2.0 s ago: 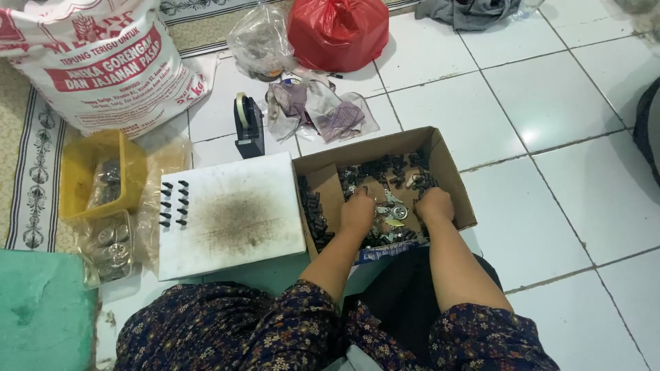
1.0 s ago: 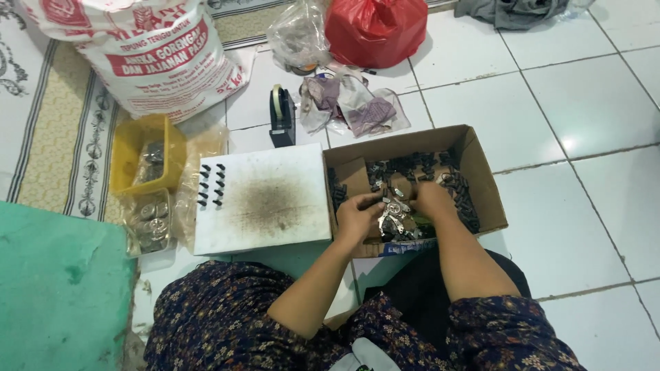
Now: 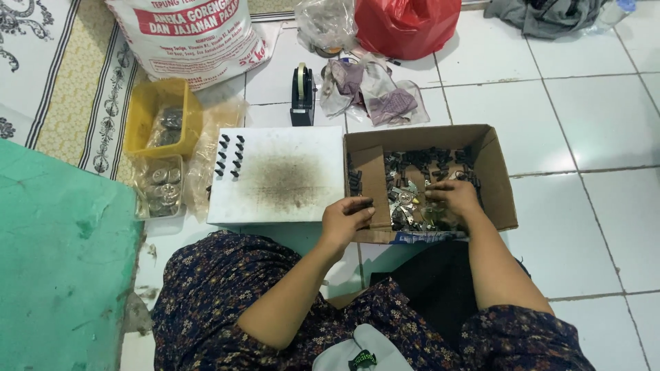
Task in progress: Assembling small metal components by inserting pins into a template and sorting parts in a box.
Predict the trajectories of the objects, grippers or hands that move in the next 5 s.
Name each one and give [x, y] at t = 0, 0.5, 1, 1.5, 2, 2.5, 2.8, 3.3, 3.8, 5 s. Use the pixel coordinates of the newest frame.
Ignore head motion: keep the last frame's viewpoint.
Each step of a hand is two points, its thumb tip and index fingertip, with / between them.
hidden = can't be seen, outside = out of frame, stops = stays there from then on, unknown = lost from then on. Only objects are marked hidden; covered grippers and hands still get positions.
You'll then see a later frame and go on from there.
small black plastic cap: [368, 205] [358, 219] [355, 218] [355, 213] [341, 201] [336, 196] [335, 197] [328, 188] [264, 160] [246, 140]
left hand: [375, 209]/[368, 199] [364, 226]/[358, 214] [360, 224]/[356, 211] [359, 221]/[353, 208] [347, 208]/[342, 196] [342, 202]/[336, 191] [341, 203]/[336, 193] [331, 195]/[327, 184] [257, 176]/[255, 167] [295, 160]/[286, 146]
right hand: [421, 200]/[426, 192] [415, 213]/[416, 210] [406, 218]/[406, 211] [409, 191]/[413, 185] [356, 201]/[357, 191] [349, 197]/[349, 187] [345, 199]/[344, 193] [336, 194]/[337, 174] [266, 166]/[267, 158] [311, 146]/[309, 138]

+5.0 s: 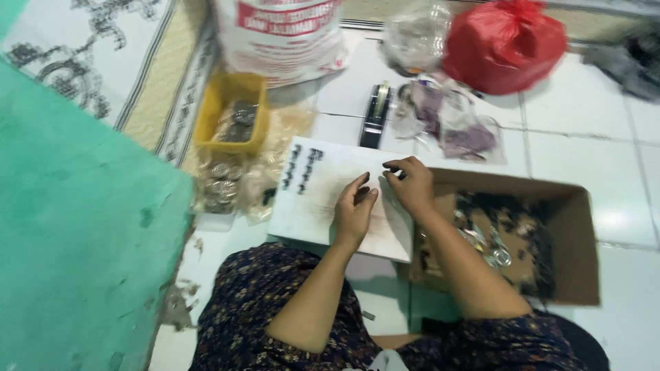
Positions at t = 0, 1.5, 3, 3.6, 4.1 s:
left hand: [376, 192]/[366, 174] [477, 248]/[478, 247] [466, 258]/[454, 253] [458, 247]/[453, 246] [461, 258]/[453, 250]
right hand: [386, 175]/[386, 166] [513, 254]/[509, 252] [492, 255]/[487, 247] [469, 269]/[466, 257] [470, 268]/[466, 259]

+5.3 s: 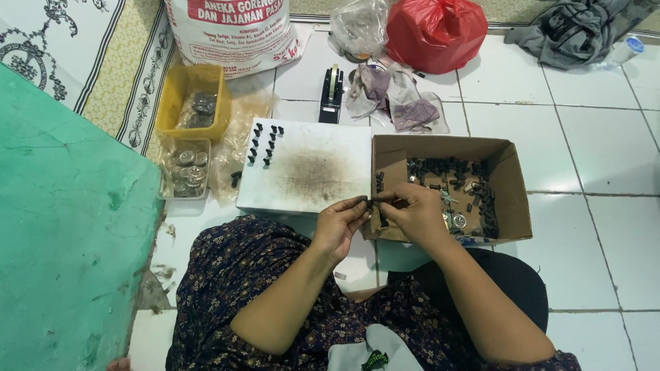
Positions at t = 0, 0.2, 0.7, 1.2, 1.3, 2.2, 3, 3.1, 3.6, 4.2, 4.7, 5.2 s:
small black plastic cap: [369, 202] [368, 201] [369, 202] [343, 179] [327, 174] [280, 138] stops
left hand: [364, 204]/[364, 199] [363, 203]/[363, 199] [367, 205]/[365, 200] [335, 183]/[333, 176] [321, 178]/[320, 172] [283, 163]/[279, 158] [410, 187]/[411, 178] [432, 198]/[435, 189] [443, 214]/[449, 207] [456, 187]/[451, 183] [432, 190]/[436, 185] [443, 178]/[435, 177]
right hand: [378, 203]/[377, 193] [378, 202]/[377, 195] [375, 208]/[372, 197] [339, 187]/[342, 174] [325, 180]/[328, 170] [284, 141]/[282, 133] [468, 175]/[473, 166] [489, 186]/[494, 179] [478, 207]/[478, 204] [462, 194]/[461, 185] [456, 196]/[456, 188] [451, 185]/[455, 172]

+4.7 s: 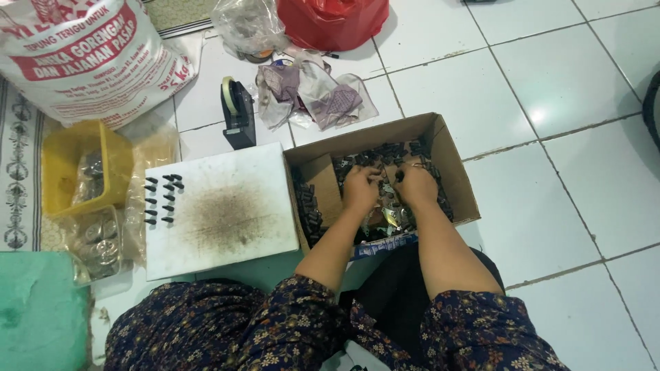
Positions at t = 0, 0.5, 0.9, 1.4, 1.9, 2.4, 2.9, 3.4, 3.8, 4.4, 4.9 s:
small black plastic cap: hidden [371, 173] [358, 182] [353, 184] [354, 183] [347, 192] [343, 197] [344, 198] [347, 198] [354, 189] [348, 194]
left hand: [372, 183]/[377, 175] [374, 172]/[369, 171] [360, 185]/[355, 181] [356, 185]/[350, 180] [356, 185]/[351, 180] [350, 195]/[344, 189] [347, 198]/[340, 192] [346, 201]/[342, 194] [355, 203]/[347, 192] [356, 189]/[358, 186] [357, 202]/[348, 181]
right hand: [398, 184]/[398, 174] [386, 176]/[388, 159] [393, 196]/[391, 185] [388, 198]/[392, 189] [376, 211]/[378, 203] [370, 198]/[371, 191] [364, 201]/[358, 195] [358, 198]/[355, 194] [360, 199]/[361, 180] [355, 196]/[355, 183] [371, 188]/[372, 175]

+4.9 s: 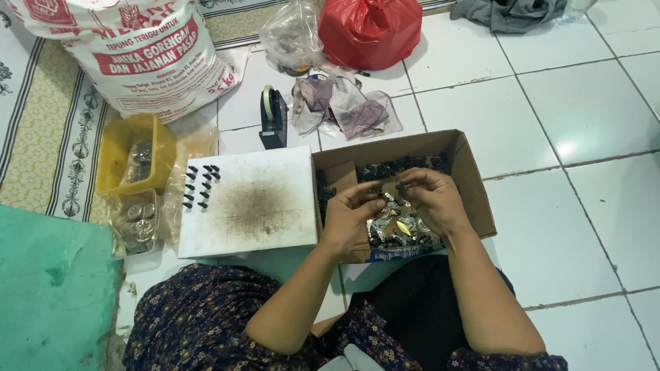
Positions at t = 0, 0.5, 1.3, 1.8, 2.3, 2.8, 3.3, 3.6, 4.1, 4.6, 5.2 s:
small black plastic cap: [378, 195] [371, 211] [356, 224] [354, 229] [360, 225] [315, 208] [243, 185] [233, 176] [235, 181] stops
left hand: [386, 202]/[379, 184] [376, 219]/[372, 207] [356, 231]/[351, 218] [351, 231]/[347, 223] [359, 230]/[356, 220] [309, 215]/[309, 207] [221, 207]/[219, 200] [237, 204]/[234, 197] [238, 204]/[238, 198] [281, 207]/[280, 195] [428, 215]/[433, 209]
right hand: [400, 191]/[402, 179] [396, 205]/[404, 194] [366, 228]/[373, 219] [359, 234]/[358, 227] [362, 235]/[361, 218] [316, 212]/[316, 201] [239, 190]/[240, 182] [234, 179]/[232, 173] [243, 180]/[240, 173] [379, 181]/[379, 169] [471, 203]/[467, 200]

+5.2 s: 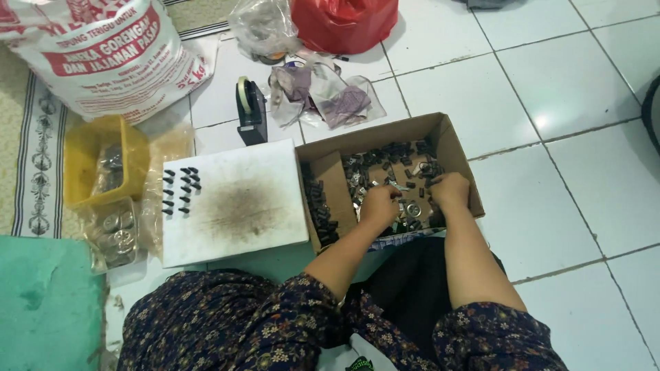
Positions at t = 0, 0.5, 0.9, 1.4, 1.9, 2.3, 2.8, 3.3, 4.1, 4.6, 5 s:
small black plastic cap: hidden [385, 183] [376, 179] [374, 189] [364, 196] [359, 197] [355, 200] [354, 200] [351, 191] [292, 221] [274, 229]
left hand: [394, 202]/[399, 196] [385, 188]/[389, 178] [379, 179]/[376, 173] [378, 195]/[373, 186] [365, 196]/[368, 187] [362, 202]/[360, 194] [360, 205]/[356, 198] [357, 204]/[353, 197] [351, 196]/[348, 189] [289, 226]/[288, 215] [271, 229]/[274, 218]
right hand: [436, 185]/[433, 183] [410, 188]/[409, 181] [382, 188]/[386, 180] [380, 188]/[381, 176] [388, 198]/[384, 189] [386, 189]/[389, 186] [378, 210]/[382, 204] [368, 211]/[367, 208] [364, 187]/[368, 178] [308, 220]/[308, 206] [273, 229]/[269, 217]

